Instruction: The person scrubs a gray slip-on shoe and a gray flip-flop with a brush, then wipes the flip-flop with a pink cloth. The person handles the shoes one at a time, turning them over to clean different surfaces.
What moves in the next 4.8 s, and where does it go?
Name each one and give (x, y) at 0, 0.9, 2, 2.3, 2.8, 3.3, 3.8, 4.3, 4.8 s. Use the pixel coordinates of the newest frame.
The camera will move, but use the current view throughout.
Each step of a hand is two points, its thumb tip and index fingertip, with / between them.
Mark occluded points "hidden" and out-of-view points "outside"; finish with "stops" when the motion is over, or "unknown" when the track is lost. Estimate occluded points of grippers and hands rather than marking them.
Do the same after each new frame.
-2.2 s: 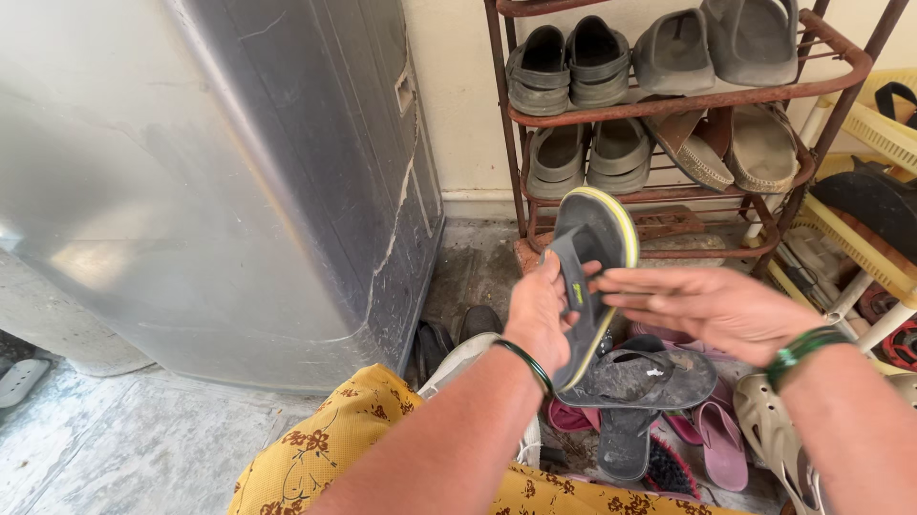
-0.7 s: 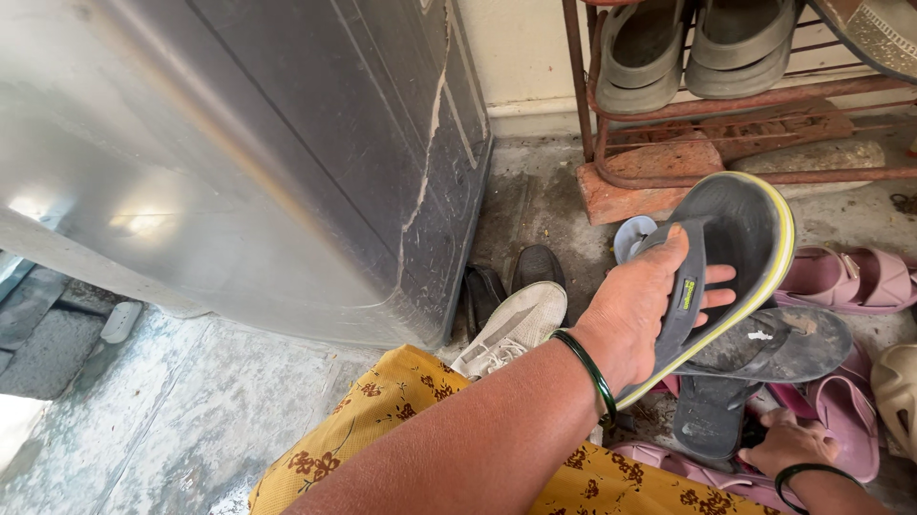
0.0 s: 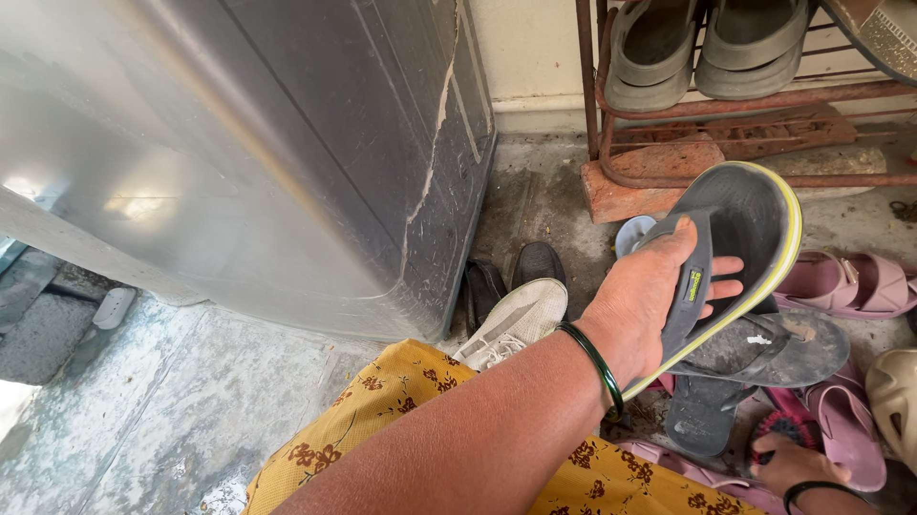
gray flip-flop with yellow trim: (709, 275) (707, 266) (729, 268) (762, 272) (781, 299) (823, 280) (775, 164) (737, 182) (676, 197)
red and black bristled scrub brush: (782, 436) (759, 437) (779, 434) (853, 327) outside outside outside outside outside
left hand: (684, 225)/(711, 233) (666, 223)/(708, 234) (694, 222)/(739, 229) (720, 206)/(775, 220) (746, 189)/(819, 206) (769, 96)/outside outside/(906, 193) (848, 155)/(849, 134) (819, 141)/(834, 141)
right hand: (748, 469)/(760, 444) (748, 469)/(822, 439) (763, 438)/(812, 407) (851, 322)/(861, 318) outside outside outside outside (911, 249)/(902, 124)

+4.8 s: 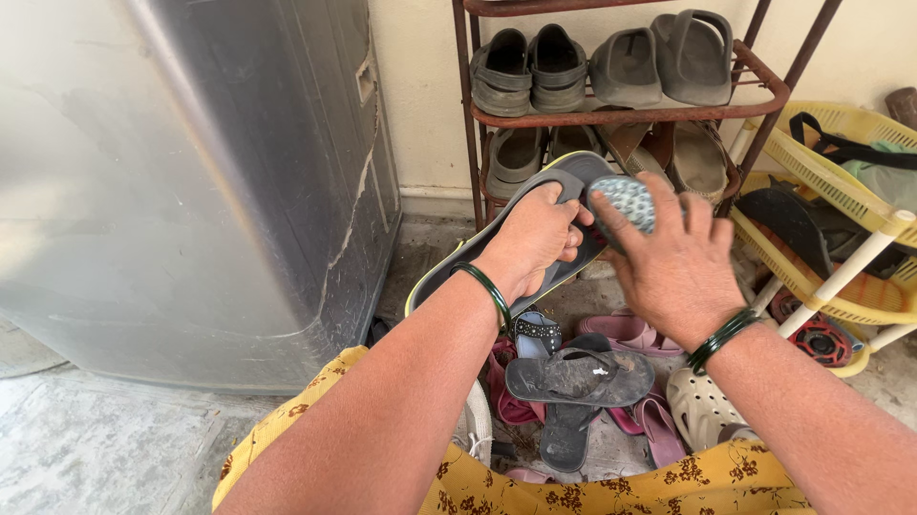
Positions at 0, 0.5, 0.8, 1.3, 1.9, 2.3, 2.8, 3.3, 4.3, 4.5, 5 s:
gray flip-flop with yellow trim: (516, 232) (518, 234) (520, 236) (564, 242) (574, 243) (615, 207) (630, 187) (625, 183) (563, 182) (523, 174) (565, 180)
red and black bristled scrub brush: (622, 207) (651, 196) (648, 203) (718, 200) (665, 235) (739, 199) (771, 184) (792, 183) (590, 254) (556, 256) (601, 239)
left hand: (578, 204)/(586, 205) (586, 206)/(589, 210) (578, 209)/(582, 206) (573, 209)/(578, 209) (604, 218)/(613, 226) (528, 166)/(519, 177) (534, 174)/(487, 189) (480, 151)/(549, 193) (546, 188)/(547, 173) (483, 169)/(533, 189) (541, 182)/(581, 201)
right hand: (617, 257)/(601, 195) (630, 245)/(616, 183) (633, 232)/(669, 162) (750, 172)/(690, 159) (688, 203)/(650, 212) (770, 165)/(730, 149) (817, 147)/(760, 133) (845, 150)/(773, 139) (578, 267)/(597, 205) (545, 259)/(560, 206) (590, 234)/(605, 201)

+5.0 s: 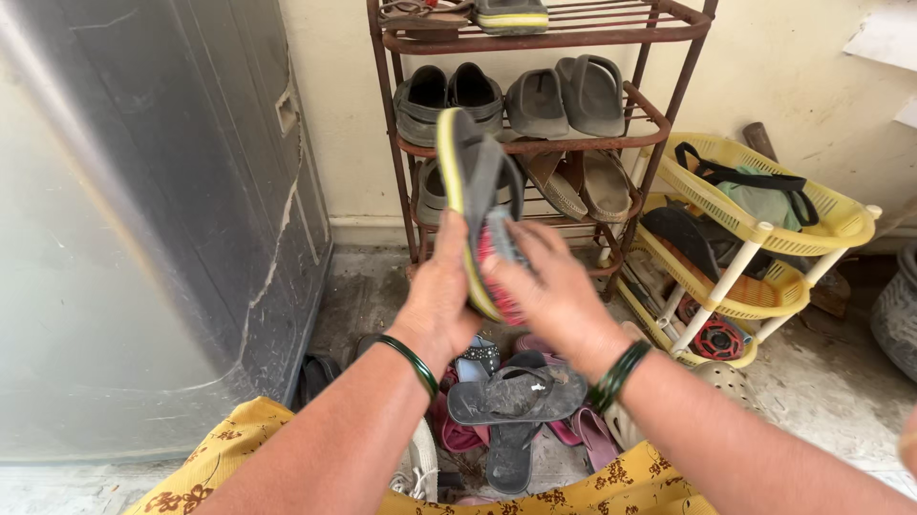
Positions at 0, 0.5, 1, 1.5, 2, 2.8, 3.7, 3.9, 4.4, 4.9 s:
gray flip-flop with yellow trim: (473, 212) (510, 222) (473, 208) (433, 198) (428, 182) (483, 206) (421, 186) (428, 180) (459, 193) (476, 210)
red and black bristled scrub brush: (506, 265) (534, 246) (496, 254) (454, 263) (444, 265) (503, 226) (449, 280) (445, 247) (479, 220) (517, 195)
left hand: (449, 214)/(491, 230) (490, 212)/(507, 199) (443, 210)/(479, 232) (404, 196)/(448, 213) (388, 183)/(437, 203) (446, 209)/(464, 215) (372, 185)/(426, 212) (389, 192)/(434, 216) (434, 203)/(443, 185) (453, 209)/(469, 191)
right hand: (493, 260)/(509, 229) (521, 224)/(532, 192) (489, 249)/(501, 218) (461, 288)/(468, 236) (447, 307)/(459, 242) (496, 249)/(515, 202) (450, 300)/(448, 238) (444, 306)/(438, 221) (484, 284)/(473, 213) (515, 257)/(503, 188)

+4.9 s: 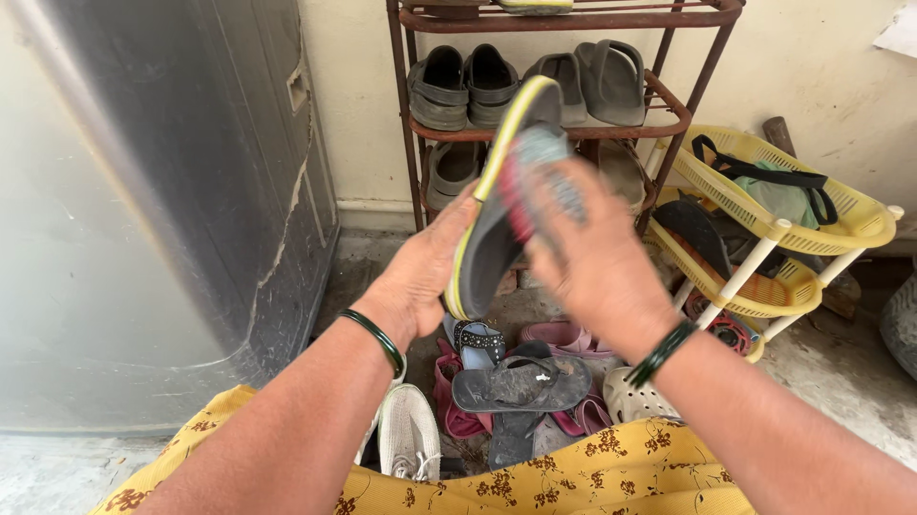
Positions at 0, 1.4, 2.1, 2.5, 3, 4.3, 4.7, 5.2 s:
gray flip-flop with yellow trim: (499, 197) (530, 229) (495, 197) (492, 188) (453, 155) (418, 161) (473, 166) (490, 181)
red and black bristled scrub brush: (542, 183) (675, 138) (626, 171) (576, 214) (490, 277) (505, 248) (516, 218) (517, 226)
left hand: (476, 195)/(491, 177) (480, 211)/(526, 226) (435, 189)/(501, 201) (436, 183)/(498, 199) (402, 164)/(447, 184) (374, 157)/(420, 152) (431, 176)/(470, 194) (466, 194)/(473, 173)
right hand: (536, 247)/(528, 175) (659, 189)/(667, 113) (623, 200)/(635, 124) (598, 248)/(571, 186) (521, 329)/(463, 255) (543, 297)/(490, 232) (530, 275)/(530, 195) (508, 252)/(524, 200)

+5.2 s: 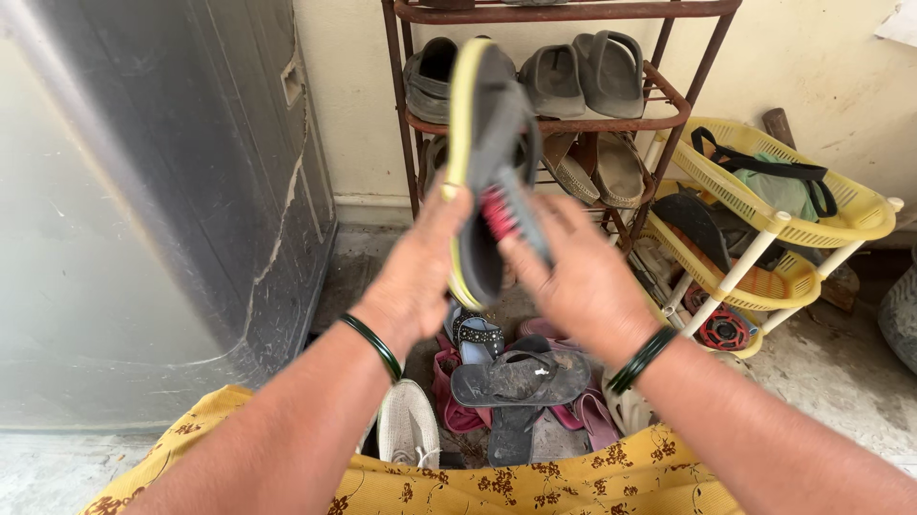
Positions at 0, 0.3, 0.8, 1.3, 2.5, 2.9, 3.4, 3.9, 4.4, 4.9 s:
gray flip-flop with yellow trim: (487, 172) (518, 195) (556, 207) (456, 178) (508, 208) (509, 215) (512, 221) (503, 214) (471, 176) (472, 183)
red and black bristled scrub brush: (516, 217) (551, 199) (580, 181) (613, 147) (651, 142) (653, 136) (653, 120) (638, 142) (531, 188) (558, 165)
left hand: (463, 185)/(470, 164) (503, 219)/(476, 190) (550, 234)/(531, 184) (412, 172)/(461, 188) (446, 201)/(500, 225) (447, 205)/(503, 229) (450, 209)/(504, 234) (447, 197)/(506, 226) (404, 170)/(476, 190) (410, 173)/(485, 183)
right hand: (506, 244)/(523, 192) (534, 230)/(554, 182) (575, 215)/(594, 174) (645, 182)/(634, 144) (657, 218)/(623, 138) (661, 210)/(629, 136) (671, 200)/(640, 119) (653, 217)/(627, 144) (545, 253)/(529, 181) (595, 229)/(559, 169)

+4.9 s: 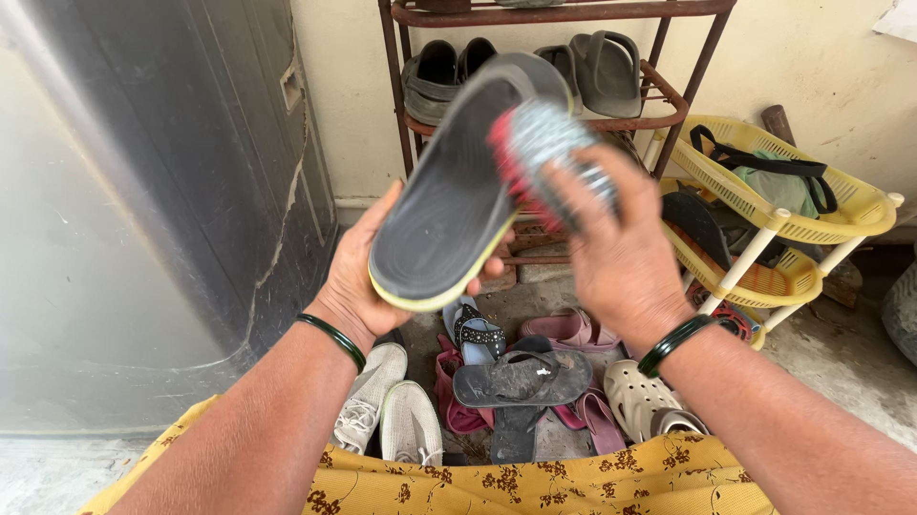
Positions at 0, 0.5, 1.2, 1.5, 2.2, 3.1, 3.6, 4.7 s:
gray flip-flop with yellow trim: (466, 183) (454, 159) (420, 139) (441, 146) (464, 149) (521, 146) (520, 150) (501, 150)
red and black bristled scrub brush: (552, 164) (545, 187) (478, 265) (515, 195) (590, 145) (597, 155) (594, 158) (533, 189)
left hand: (404, 173)/(479, 183) (374, 157)/(454, 169) (369, 147)/(411, 144) (393, 150)/(413, 127) (419, 141)/(466, 146) (484, 161)/(476, 126) (483, 163)/(477, 128) (476, 171)/(471, 130)
right hand: (589, 228)/(552, 169) (546, 251)/(549, 175) (517, 311)/(472, 251) (530, 257)/(510, 190) (587, 197)/(602, 123) (528, 222)/(567, 164) (528, 223)/(566, 167) (525, 240)/(541, 168)

